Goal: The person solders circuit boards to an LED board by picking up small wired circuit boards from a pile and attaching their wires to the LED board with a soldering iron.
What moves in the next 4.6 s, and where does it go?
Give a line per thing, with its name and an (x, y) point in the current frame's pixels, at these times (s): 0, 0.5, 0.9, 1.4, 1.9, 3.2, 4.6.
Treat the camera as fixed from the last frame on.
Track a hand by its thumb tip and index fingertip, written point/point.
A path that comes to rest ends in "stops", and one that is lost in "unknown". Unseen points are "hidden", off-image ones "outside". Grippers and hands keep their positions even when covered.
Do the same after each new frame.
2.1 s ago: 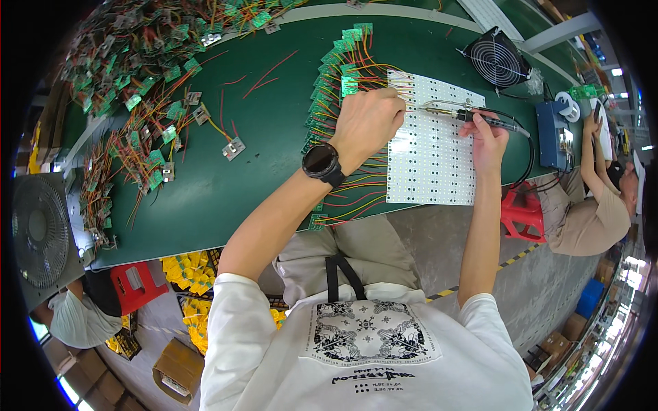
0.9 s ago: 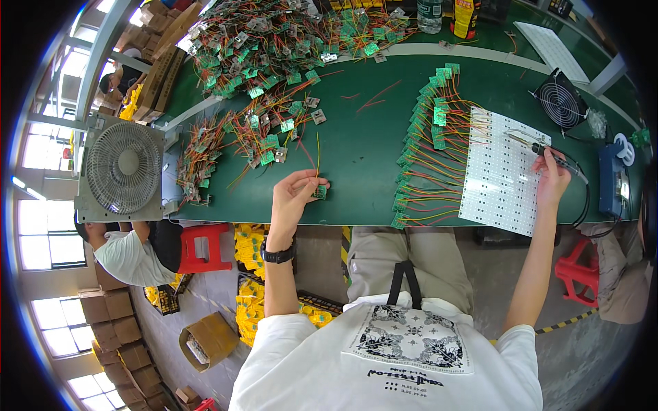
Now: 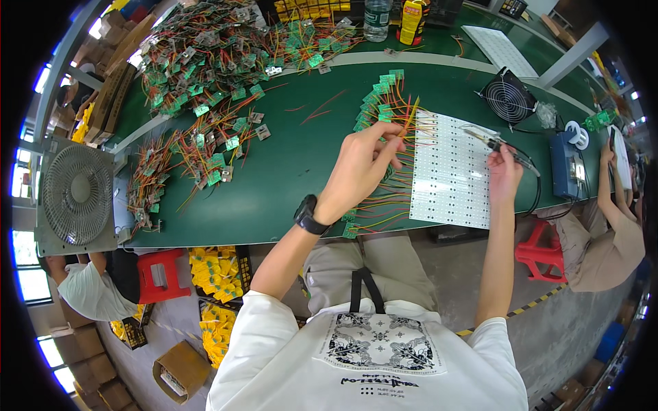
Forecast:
soldering iron: (501, 147) (490, 153) (487, 156) stops
left hand: (399, 140)/(401, 137) (431, 147)/(429, 146) (422, 150)/(422, 149) (421, 150)/(418, 150) (421, 151)/(418, 151) (428, 149)/(422, 147) (426, 149)/(421, 147)
right hand: (505, 146)/(502, 143) (490, 153)/(488, 148) (486, 156)/(485, 150) stops

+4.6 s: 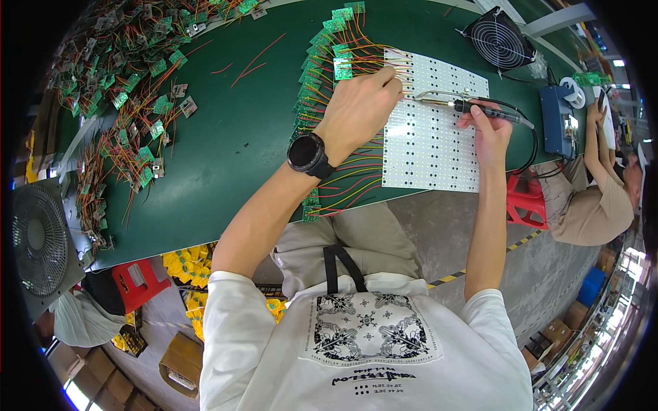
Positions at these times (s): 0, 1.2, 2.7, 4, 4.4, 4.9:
small wired circuit board: (187, 106) (180, 87) (223, 217) hidden hidden hidden
left hand: (399, 96)/(392, 94) (194, 90)/(167, 99) (219, 200)/(224, 192) (390, 108)/(388, 103) stops

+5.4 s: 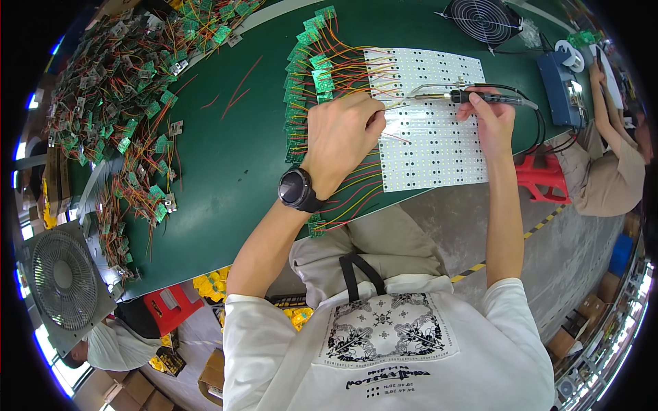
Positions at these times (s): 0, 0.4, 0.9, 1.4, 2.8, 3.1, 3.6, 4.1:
soldering iron: (469, 97) (479, 88) (484, 80) (484, 86) (464, 102) (465, 103) (463, 97) (467, 95)
left hand: (379, 113)/(376, 110) (396, 134)/(385, 127) (398, 112)/(387, 101) (390, 121)/(398, 110) (382, 117)/(381, 112) (382, 118)/(382, 113) (381, 117)/(379, 100) (170, 171)/(161, 179)
right hand: (472, 96)/(467, 89) (481, 86)/(474, 82) (489, 78)/(484, 73) (485, 86)/(484, 80) (466, 101)/(461, 95) (466, 103)/(461, 96) (466, 96)/(462, 90) (470, 94)/(465, 88)

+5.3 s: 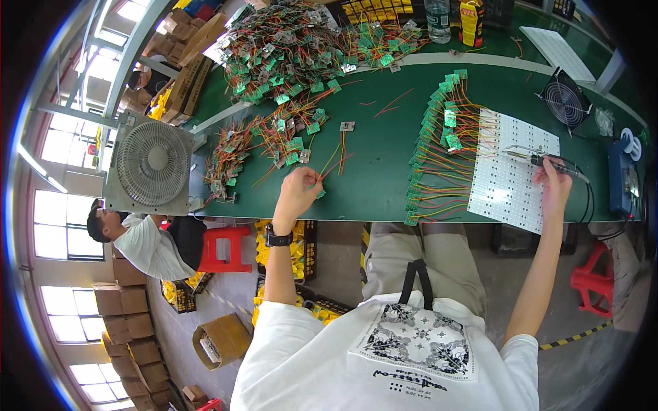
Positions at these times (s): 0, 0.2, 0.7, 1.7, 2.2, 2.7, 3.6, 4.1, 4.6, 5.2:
small wired circuit board: (320, 192) (319, 188) (344, 181) (406, 172) hidden hidden hidden hidden hidden hidden
left hand: (321, 181)/(317, 174) (312, 179)/(312, 180) (333, 171)/(333, 168) (481, 167)/(484, 161) (478, 169)/(478, 167) (487, 166)/(483, 163) (487, 160)/(484, 159) (487, 160)/(485, 159) (491, 158)/(488, 153) (489, 161)/(483, 161)

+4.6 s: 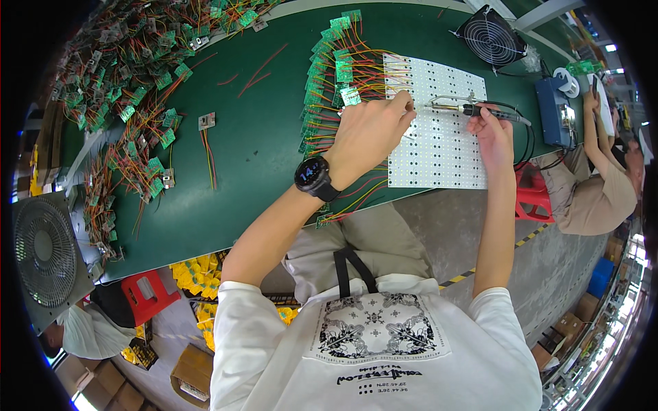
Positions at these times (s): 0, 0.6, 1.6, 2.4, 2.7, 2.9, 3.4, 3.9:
soldering iron: (480, 111) (480, 115) (472, 119) (469, 119) (469, 119) (469, 119) (476, 116) (477, 117)
right hand: (485, 110)/(477, 105) (482, 116)/(476, 108) (473, 119)/(470, 111) (471, 119)/(467, 111) (470, 120)/(468, 112) (470, 120)/(468, 112) (479, 118)/(474, 109) (479, 118)/(474, 110)

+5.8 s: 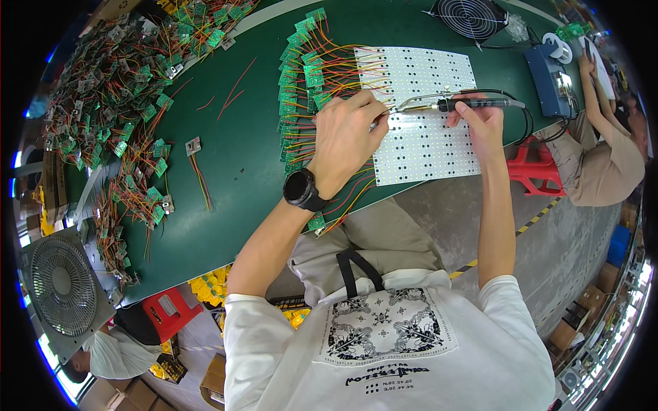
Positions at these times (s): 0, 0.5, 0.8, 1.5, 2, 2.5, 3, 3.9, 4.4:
soldering iron: (456, 105) (461, 100) (463, 96) (457, 89) (456, 92) (457, 87) (463, 91) (470, 91) (461, 101)
small wired circuit board: (192, 146) (192, 146) (192, 146) (187, 167) (184, 182) (209, 213) (242, 212) hidden hidden
left hand: (383, 118)/(381, 114) (382, 114)/(380, 110) (378, 133)/(376, 97) (211, 111)/(188, 127) (182, 171)/(174, 161) (198, 195)/(195, 188) (225, 191)/(228, 180) (375, 124)/(372, 121) (371, 124)/(370, 122)
right hand: (458, 104)/(455, 96) (462, 100)/(458, 91) (460, 98)/(458, 90) (455, 88)/(452, 85) (454, 90)/(451, 86) (455, 86)/(451, 83) (464, 88)/(459, 83) (467, 90)/(466, 84) (461, 100)/(457, 94)

